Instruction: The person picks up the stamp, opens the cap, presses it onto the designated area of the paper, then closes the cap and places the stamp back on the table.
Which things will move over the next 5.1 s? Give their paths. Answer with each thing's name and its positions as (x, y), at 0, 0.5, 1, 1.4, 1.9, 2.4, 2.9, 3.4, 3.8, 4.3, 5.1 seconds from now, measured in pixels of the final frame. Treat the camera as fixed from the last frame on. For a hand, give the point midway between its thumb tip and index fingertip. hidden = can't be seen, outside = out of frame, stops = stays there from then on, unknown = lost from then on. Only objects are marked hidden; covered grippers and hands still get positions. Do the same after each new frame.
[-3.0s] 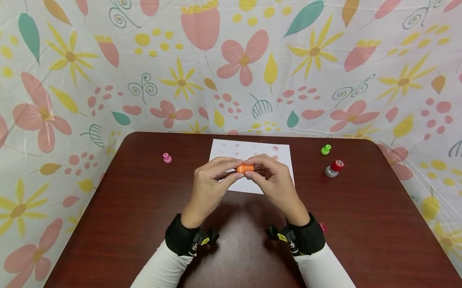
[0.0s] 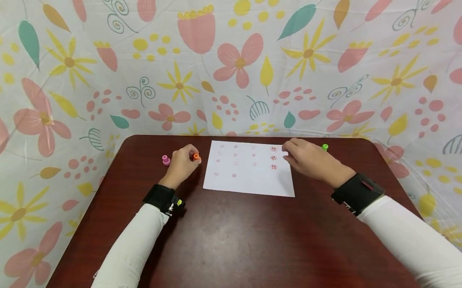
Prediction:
green stamp: (325, 147) (325, 147) (325, 147) (325, 147) (325, 147) (324, 149) (324, 150) (325, 147) (322, 141) (315, 138) (289, 155)
left hand: (205, 158) (205, 160) (204, 160) (206, 156) (215, 163) (229, 182) (232, 191) (232, 192) (232, 186) (233, 177) (251, 165)
right hand: (291, 155) (296, 152) (304, 148) (315, 144) (329, 143) (329, 147) (330, 150) (330, 148) (326, 142) (318, 140) (291, 159)

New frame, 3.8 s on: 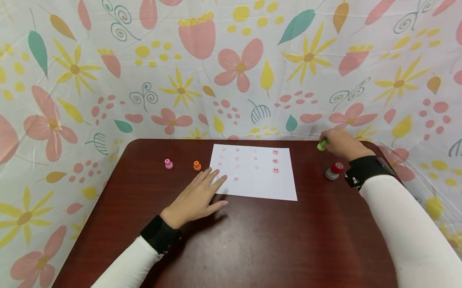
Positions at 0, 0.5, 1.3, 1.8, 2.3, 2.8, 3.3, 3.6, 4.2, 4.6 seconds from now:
green stamp: (323, 145) (315, 142) (285, 160) (269, 167) (263, 169) (260, 171) stops
green stamp cap: hidden hidden (277, 160) (260, 165) (254, 169) (252, 171) stops
left hand: (233, 190) (234, 181) (251, 168) (259, 166) (263, 171) stops
right hand: (328, 145) (319, 143) (292, 162) (275, 170) (269, 173) (267, 175) stops

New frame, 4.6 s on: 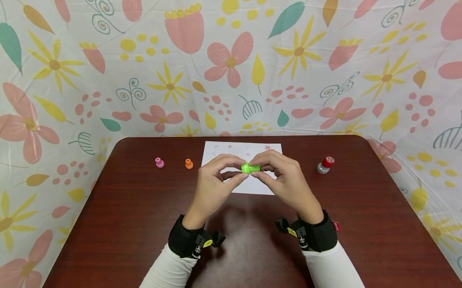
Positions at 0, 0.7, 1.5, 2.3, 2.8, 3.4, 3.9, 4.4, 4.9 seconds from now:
green stamp: (251, 169) (260, 163) (252, 165) (249, 170) (249, 173) (249, 173) (249, 173) (250, 171) (255, 156)
green stamp cap: (243, 169) (227, 160) stops
left hand: (254, 170) (237, 162) stops
right hand: (258, 172) (264, 166) (257, 168) (256, 171) (256, 172) (257, 173) (257, 172) (256, 171) (260, 160)

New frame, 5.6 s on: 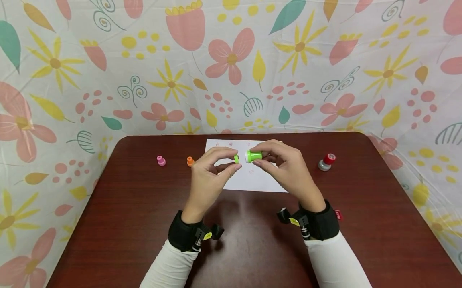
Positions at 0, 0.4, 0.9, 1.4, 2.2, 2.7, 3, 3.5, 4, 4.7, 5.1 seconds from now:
green stamp: (253, 157) (252, 159) (251, 159) (248, 159) (240, 161) (213, 164) (194, 167) (169, 172) (159, 181) stops
left hand: (246, 160) (250, 162) (252, 163) (252, 165) (246, 162) (222, 165) (203, 168) (177, 175) (168, 181) (167, 182) (175, 175)
right hand: (260, 159) (258, 164) (256, 164) (255, 164) (253, 164) (264, 161) (277, 154) (296, 144) (311, 140) (318, 134) (325, 138)

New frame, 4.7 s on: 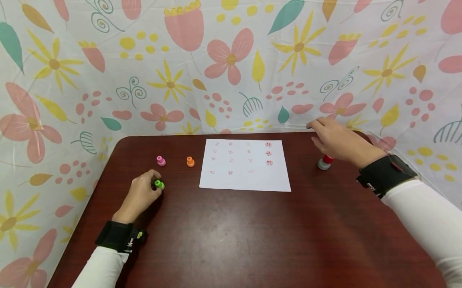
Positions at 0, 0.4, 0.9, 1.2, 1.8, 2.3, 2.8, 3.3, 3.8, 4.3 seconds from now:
red and grey stamp: (326, 162) (326, 162) (325, 162) (325, 160) (319, 156) (311, 147) (288, 151) (268, 157) (264, 158) (261, 162)
grey stamp cap: (323, 166) (323, 166) (323, 166) (323, 166) (315, 161) (303, 149) (277, 151) (255, 157) (251, 158) (249, 161)
left hand: (167, 183) (175, 176) (201, 185) (214, 191) (219, 191) (226, 183) (241, 171) (252, 157) (258, 159) (260, 163)
right hand: (317, 134) (324, 138) (327, 153) (329, 162) (323, 158) (315, 148) (294, 152) (274, 161) (268, 163) (267, 166)

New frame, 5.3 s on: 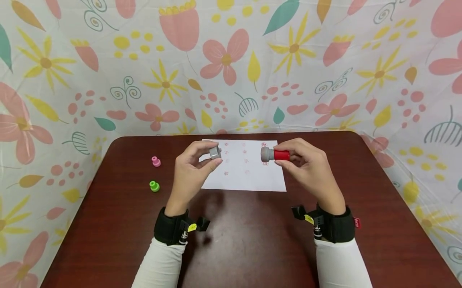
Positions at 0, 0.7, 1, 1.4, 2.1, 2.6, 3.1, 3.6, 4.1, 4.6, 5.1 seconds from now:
red and grey stamp: (275, 154) (273, 158) (272, 159) (273, 162) (271, 167) (270, 170) (270, 170) (269, 171) (269, 171) (272, 167) (271, 156)
grey stamp cap: (215, 153) (210, 165) (208, 171) (208, 180) (210, 189) (208, 191) (209, 193) (211, 193) (211, 192) (213, 186) (217, 174)
left hand: (226, 154) (223, 167) (220, 173) (220, 182) (222, 191) (221, 194) (222, 195) (223, 196) (223, 194) (225, 188) (230, 175)
right hand: (283, 158) (279, 160) (278, 160) (277, 164) (275, 170) (275, 172) (275, 174) (274, 171) (274, 171) (278, 167) (277, 156)

